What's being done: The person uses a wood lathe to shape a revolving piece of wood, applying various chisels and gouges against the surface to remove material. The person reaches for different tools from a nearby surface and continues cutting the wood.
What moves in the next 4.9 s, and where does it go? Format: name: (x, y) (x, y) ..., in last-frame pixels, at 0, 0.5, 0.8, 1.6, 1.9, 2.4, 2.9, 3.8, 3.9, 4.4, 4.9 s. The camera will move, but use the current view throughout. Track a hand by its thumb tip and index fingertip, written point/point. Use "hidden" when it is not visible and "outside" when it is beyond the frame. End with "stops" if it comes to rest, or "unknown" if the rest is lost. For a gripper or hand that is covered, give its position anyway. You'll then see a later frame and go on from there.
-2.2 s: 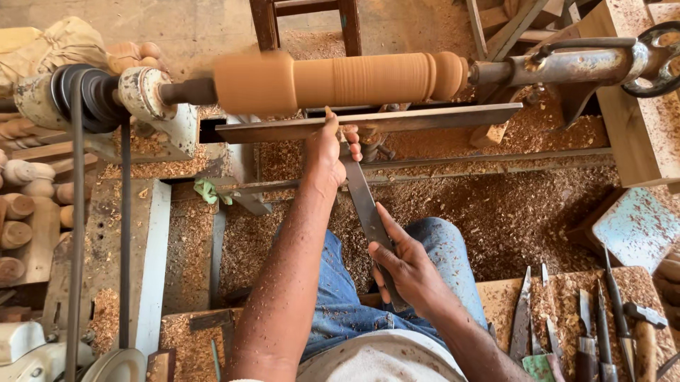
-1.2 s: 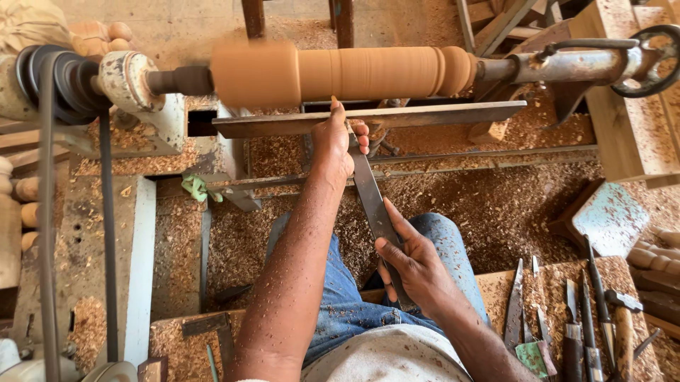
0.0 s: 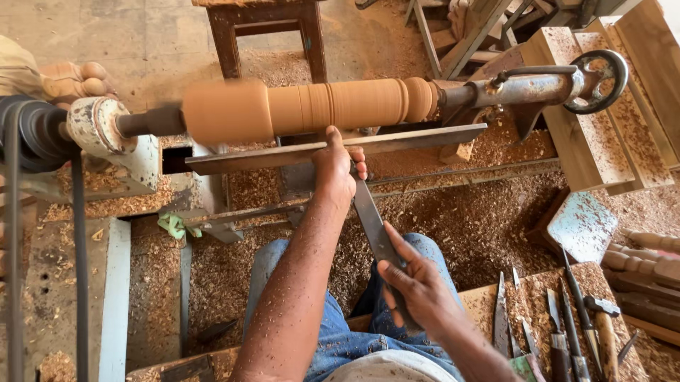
long flat steel turning chisel: (375, 231) (367, 234) (368, 234) (372, 234) (362, 237) (375, 235) (401, 218) (389, 229) (399, 225) (371, 234) (369, 232)
left hand: (328, 127)/(354, 148) (334, 126)/(356, 149) (335, 128)/(357, 150) (336, 131)/(355, 150) (342, 131)/(357, 152) (336, 130)/(353, 149) (328, 136)/(352, 151) (333, 134)/(353, 152) (330, 137)/(350, 150) (319, 143)/(344, 157) (313, 137)/(334, 155)
right hand: (384, 266)/(387, 226) (371, 267)/(381, 228) (374, 264)/(384, 225) (376, 267)/(385, 230) (364, 276)/(379, 238) (383, 268)/(390, 231) (427, 248)/(413, 211) (409, 263)/(406, 224) (428, 252)/(416, 218) (391, 271)/(387, 230) (388, 267)/(384, 225)

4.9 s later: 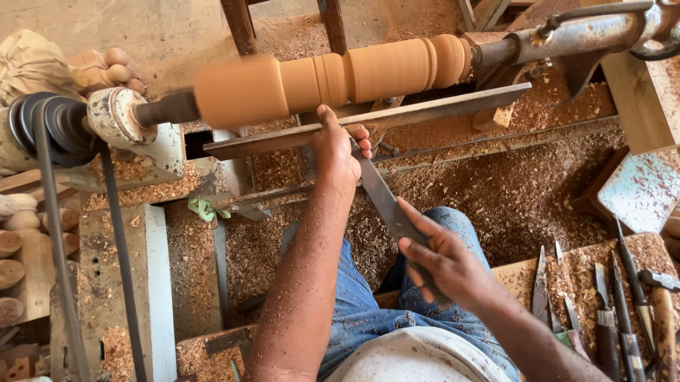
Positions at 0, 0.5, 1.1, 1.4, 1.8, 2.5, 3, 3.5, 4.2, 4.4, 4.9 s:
long flat steel turning chisel: (386, 206) (341, 221) (391, 200) (393, 197) (386, 203) (369, 214) (376, 207) (371, 215) (397, 191) (389, 196) (361, 215)
left hand: (322, 107)/(346, 124) (334, 101)/(353, 122) (324, 102)/(346, 117) (318, 103)/(342, 119) (320, 104)/(342, 122) (329, 100)/(355, 119) (335, 102)/(354, 117) (337, 100)/(353, 115) (323, 104)/(349, 115) (324, 102)/(349, 115) (335, 105)/(359, 128)
right hand: (405, 243)/(401, 198) (330, 269)/(354, 219) (407, 234)/(404, 188) (411, 228)/(401, 186) (403, 237)/(397, 191) (371, 256)/(376, 211) (381, 248)/(391, 204) (372, 259)/(381, 205) (415, 222)/(409, 185) (405, 231)/(401, 193) (362, 265)/(374, 211)

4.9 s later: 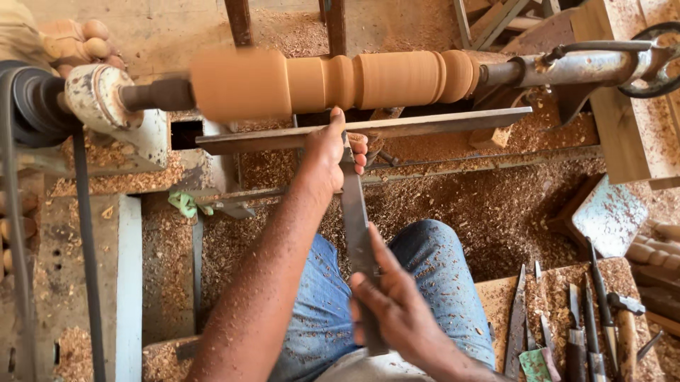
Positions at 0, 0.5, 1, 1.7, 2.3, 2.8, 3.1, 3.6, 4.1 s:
long flat steel turning chisel: (356, 226) (391, 211) (379, 218) (389, 213) (382, 209) (405, 197) (404, 212) (387, 219) (372, 230)
left hand: (339, 108)/(361, 136) (330, 109)/(359, 133) (329, 106)/(353, 128) (330, 107)/(358, 133) (334, 109)/(362, 132) (328, 111)/(357, 133) (336, 113)/(364, 127) (344, 110)/(373, 134) (353, 112)/(377, 139)
right hand: (356, 281)/(371, 224) (414, 250)/(407, 207) (391, 261)/(392, 215) (410, 255)/(405, 210) (403, 259)/(407, 216) (443, 238)/(424, 193) (429, 252)/(420, 209) (400, 268)/(404, 220) (375, 283)/(385, 229)

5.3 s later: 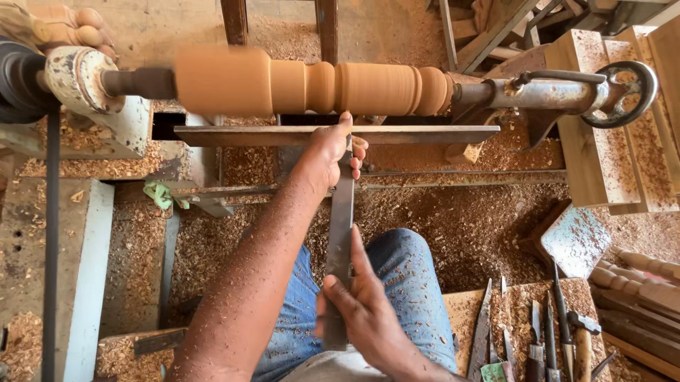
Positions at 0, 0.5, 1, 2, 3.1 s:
long flat steel turning chisel: (340, 230) (380, 217) (311, 226) (381, 212) (406, 207)
left hand: (345, 112)/(364, 144) (336, 103)/(358, 125) (353, 112)/(353, 128) (335, 108)/(353, 126) (357, 107)/(380, 134)
right hand: (328, 278)/(353, 228) (388, 252)/(390, 212) (290, 272)/(326, 215) (388, 246)/(388, 206) (426, 251)/(422, 209)

